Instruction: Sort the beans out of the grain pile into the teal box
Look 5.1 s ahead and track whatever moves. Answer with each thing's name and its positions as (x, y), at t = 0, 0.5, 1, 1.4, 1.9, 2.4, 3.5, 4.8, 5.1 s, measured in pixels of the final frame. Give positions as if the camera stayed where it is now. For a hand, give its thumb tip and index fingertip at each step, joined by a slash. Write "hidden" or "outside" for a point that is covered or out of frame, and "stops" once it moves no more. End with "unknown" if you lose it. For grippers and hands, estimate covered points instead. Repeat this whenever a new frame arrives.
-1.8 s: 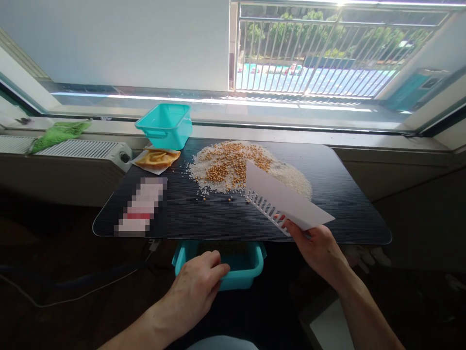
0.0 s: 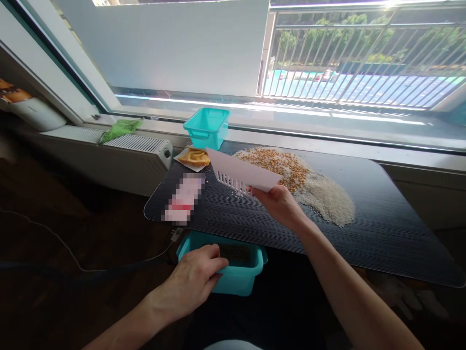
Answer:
white slotted plastic scraper: (240, 173) (226, 166) (226, 181) (219, 193) (239, 193) (251, 169) (231, 175) (275, 180) (291, 188)
teal box with beans: (222, 263) (206, 255) (194, 252) (187, 248) (186, 249) (211, 260) (208, 258) (224, 266) (230, 267)
left hand: (217, 271)/(226, 272) (200, 262)/(209, 266) (189, 254)/(199, 257) (184, 249)/(194, 251) (184, 252)/(192, 255) (201, 261)/(210, 266) (199, 257)/(207, 261) (215, 265)/(222, 271) (222, 266)/(229, 272)
right hand: (253, 190)/(249, 192) (231, 179)/(231, 184) (230, 192)/(229, 197) (222, 204)/(220, 209) (244, 207)/(241, 211) (260, 184)/(261, 190) (244, 187)/(241, 186) (284, 195)/(280, 195) (299, 205)/(295, 204)

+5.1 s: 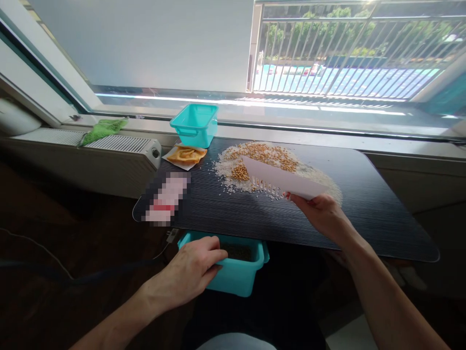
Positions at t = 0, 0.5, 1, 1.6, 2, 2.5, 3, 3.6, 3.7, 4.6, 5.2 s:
white slotted plastic scraper: (280, 181) (281, 184) (279, 194) (274, 200) (253, 185) (244, 205) (331, 195) (293, 180) (291, 185) (305, 197) (286, 194)
teal box with beans: (224, 262) (228, 263) (230, 262) (228, 263) (224, 262) (218, 260) (241, 267) (247, 272) stops
left hand: (216, 262)/(224, 267) (223, 261)/(230, 264) (223, 261)/(232, 263) (222, 261)/(229, 263) (216, 259)/(224, 263) (212, 257)/(222, 257) (240, 270)/(244, 275) (244, 279)/(247, 290) (243, 279)/(246, 290) (241, 274)/(244, 285) (240, 273)/(245, 282)
right hand: (289, 196)/(286, 196) (291, 200)/(288, 202) (289, 208)/(283, 205) (286, 217)/(277, 209) (268, 200)/(263, 200) (260, 216)/(251, 210) (336, 214)/(330, 213) (303, 196)/(298, 192) (303, 199)/(297, 195) (315, 213)/(306, 208) (301, 208)/(292, 206)

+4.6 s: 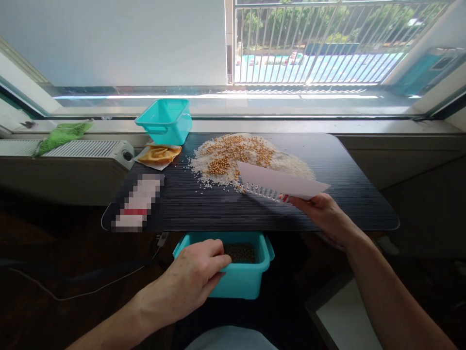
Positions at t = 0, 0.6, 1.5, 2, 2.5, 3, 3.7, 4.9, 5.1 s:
white slotted plastic scraper: (278, 184) (261, 183) (277, 179) (271, 184) (275, 185) (269, 177) (264, 182) (199, 206) (210, 211)
teal box with beans: (224, 263) (224, 263) (224, 262) (224, 262) (224, 262) (224, 262) (224, 262) (186, 260) (180, 260)
left hand: (218, 267)/(223, 277) (218, 266)/(223, 274) (219, 264)/(225, 268) (218, 263)/(225, 267) (219, 264)/(226, 267) (219, 263)/(225, 269) (218, 264)/(226, 268) (177, 265)/(190, 262) (174, 266)/(185, 264)
right hand: (287, 198)/(281, 194) (274, 195)/(269, 193) (284, 196)/(278, 193) (281, 199)/(275, 195) (285, 204)/(277, 202) (277, 193)/(272, 192) (275, 196)/(270, 197) (215, 214)/(208, 214) (231, 219)/(222, 216)

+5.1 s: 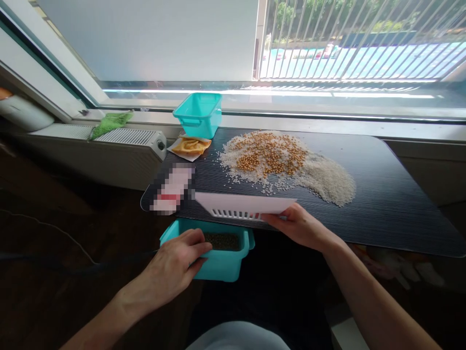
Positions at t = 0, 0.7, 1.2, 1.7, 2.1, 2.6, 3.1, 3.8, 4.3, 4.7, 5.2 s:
white slotted plastic scraper: (240, 206) (296, 169) (290, 176) (293, 179) (294, 183) (293, 184) (292, 183) (248, 190) (267, 176) (287, 182) (266, 198)
teal box with beans: (208, 249) (237, 254) (238, 254) (239, 254) (239, 254) (238, 254) (239, 254) (238, 254) (232, 252) stops
left hand: (202, 254)/(211, 254) (230, 256)/(238, 261) (233, 254)/(240, 259) (234, 254)/(242, 258) (234, 254)/(242, 258) (233, 253)/(241, 258) (232, 255)/(239, 260) (231, 255)/(242, 257) (225, 253)/(235, 255) stops
right hand: (262, 217)/(252, 213) (302, 185)/(297, 187) (298, 194)/(292, 194) (303, 198)/(295, 194) (303, 202)/(296, 200) (303, 203)/(295, 200) (303, 204)/(294, 200) (268, 204)/(259, 201) (282, 195)/(274, 193) (296, 202)/(289, 201) (281, 213)/(270, 203)

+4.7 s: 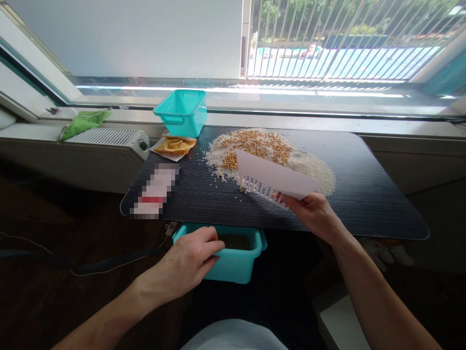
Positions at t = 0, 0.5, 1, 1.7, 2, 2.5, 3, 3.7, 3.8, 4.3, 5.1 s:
white slotted plastic scraper: (272, 179) (252, 195) (258, 191) (280, 176) (275, 183) (263, 184) (238, 166) (225, 177) (221, 181) (252, 188) (273, 172)
teal box with beans: (221, 252) (220, 252) (220, 252) (220, 251) (220, 251) (221, 252) (216, 251) (210, 249) (208, 248) (209, 249) (224, 251)
left hand: (214, 252)/(223, 255) (214, 253)/(224, 253) (213, 252)/(223, 255) (215, 251)/(224, 253) (215, 251)/(223, 253) (216, 253)/(225, 252) (209, 252)/(218, 254) (204, 248)/(215, 247) (202, 248)/(214, 247) (206, 249)/(215, 249) (219, 251)/(227, 254)
right hand: (280, 197)/(275, 197) (267, 210)/(257, 200) (270, 208)/(262, 202) (283, 193)/(277, 195) (283, 202)/(276, 199) (274, 202)/(266, 197) (252, 180)/(252, 184) (243, 188)/(237, 190) (237, 191)/(232, 191) (267, 202)/(259, 199) (281, 189)/(275, 185)

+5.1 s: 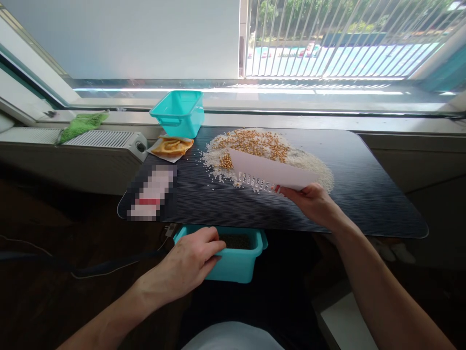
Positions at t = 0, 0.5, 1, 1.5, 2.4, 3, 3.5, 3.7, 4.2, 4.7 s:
white slotted plastic scraper: (269, 172) (267, 178) (240, 199) (267, 168) (275, 179) (271, 181) (266, 206) (297, 171) (275, 164) (270, 174)
right hand: (277, 189)/(272, 185) (281, 195)/(273, 191) (259, 210)/(250, 204) (279, 183)/(276, 182) (285, 194)/(279, 189) (282, 198)/(275, 193) (283, 223)/(273, 216) (295, 191)/(290, 190) (284, 181)/(278, 183) (280, 192)/(274, 193)

